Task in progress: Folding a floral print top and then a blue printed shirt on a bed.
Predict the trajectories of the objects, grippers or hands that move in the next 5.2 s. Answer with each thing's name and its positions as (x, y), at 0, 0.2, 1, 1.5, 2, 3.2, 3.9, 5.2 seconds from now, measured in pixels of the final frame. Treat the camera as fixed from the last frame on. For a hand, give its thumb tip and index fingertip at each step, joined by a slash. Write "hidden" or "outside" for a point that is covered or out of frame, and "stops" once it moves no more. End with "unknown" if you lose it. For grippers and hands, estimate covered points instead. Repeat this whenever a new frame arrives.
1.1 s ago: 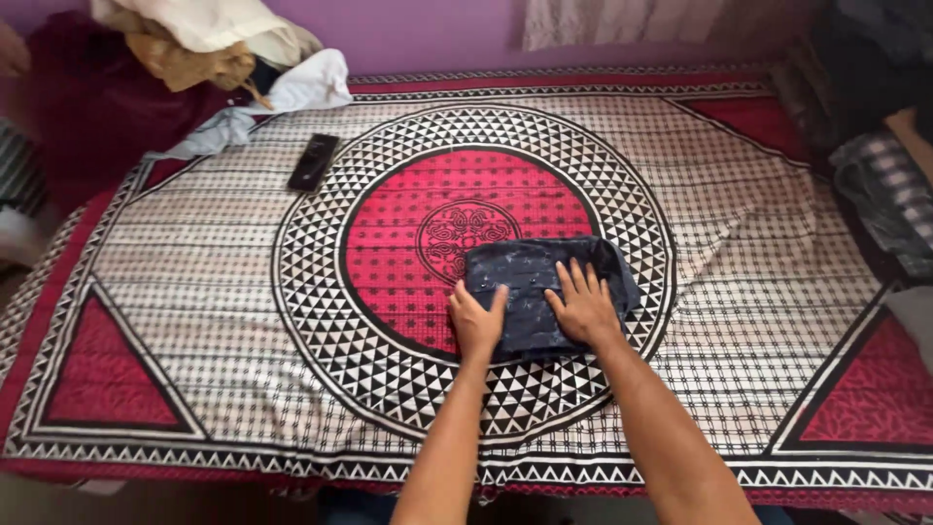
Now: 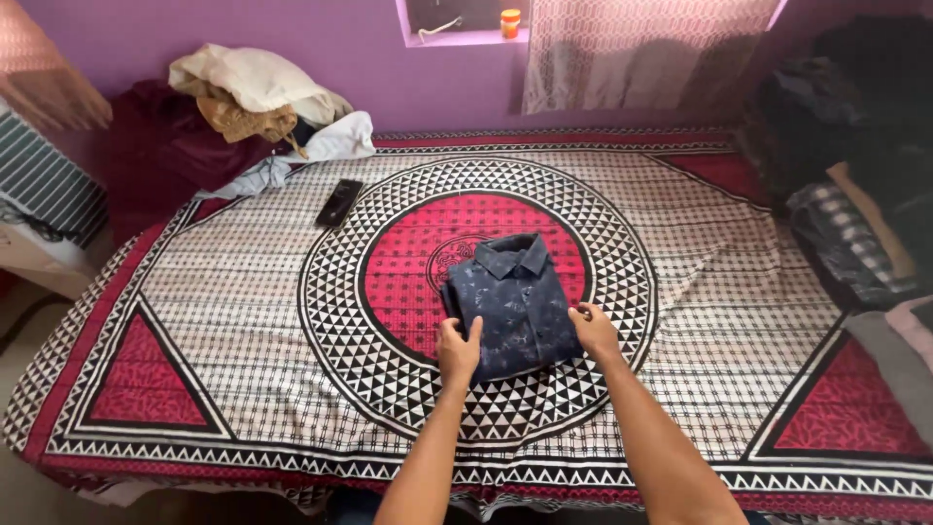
left hand: (479, 318)/(455, 320) (473, 319)/(467, 329) (468, 330)/(442, 314) (501, 320)/(484, 289) (501, 305)/(475, 279) (504, 365)/(483, 332) (502, 364)/(483, 330) (480, 315)/(447, 296)
right hand: (570, 309)/(579, 305) (555, 311)/(561, 314) (562, 343)/(570, 348) (505, 326)/(513, 292) (506, 318)/(528, 284) (526, 370)/(544, 336) (500, 351)/(517, 315) (508, 324)/(540, 292)

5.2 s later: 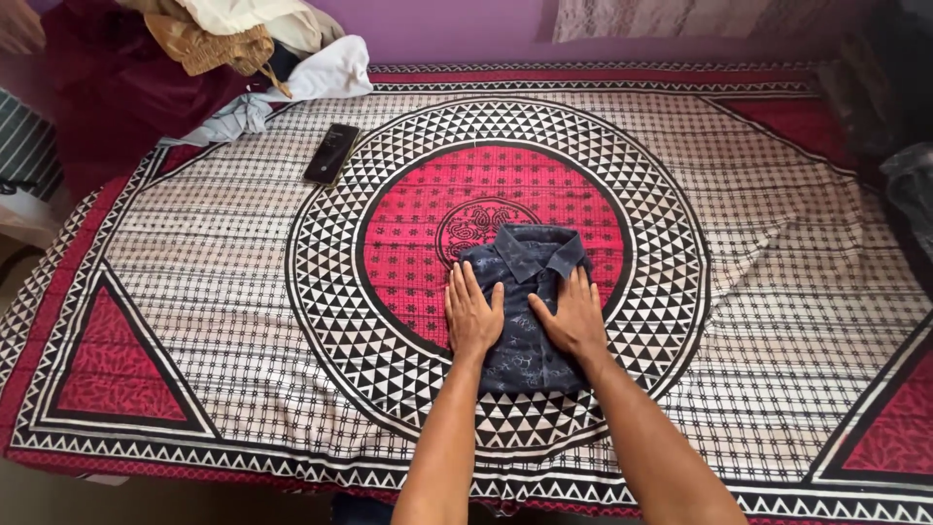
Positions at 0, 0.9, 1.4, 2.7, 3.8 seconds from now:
blue printed shirt: (523, 308) (523, 308) (523, 308) (523, 308) (525, 288)
left hand: (499, 285)/(462, 262) (512, 330)/(484, 298) (511, 337)/(483, 302) (505, 341)/(476, 307) (494, 279)/(492, 269)
right hand: (531, 297)/(569, 261) (548, 338)/(572, 302) (516, 338)/(532, 297) (555, 338)/(587, 307) (553, 288)/(550, 288)

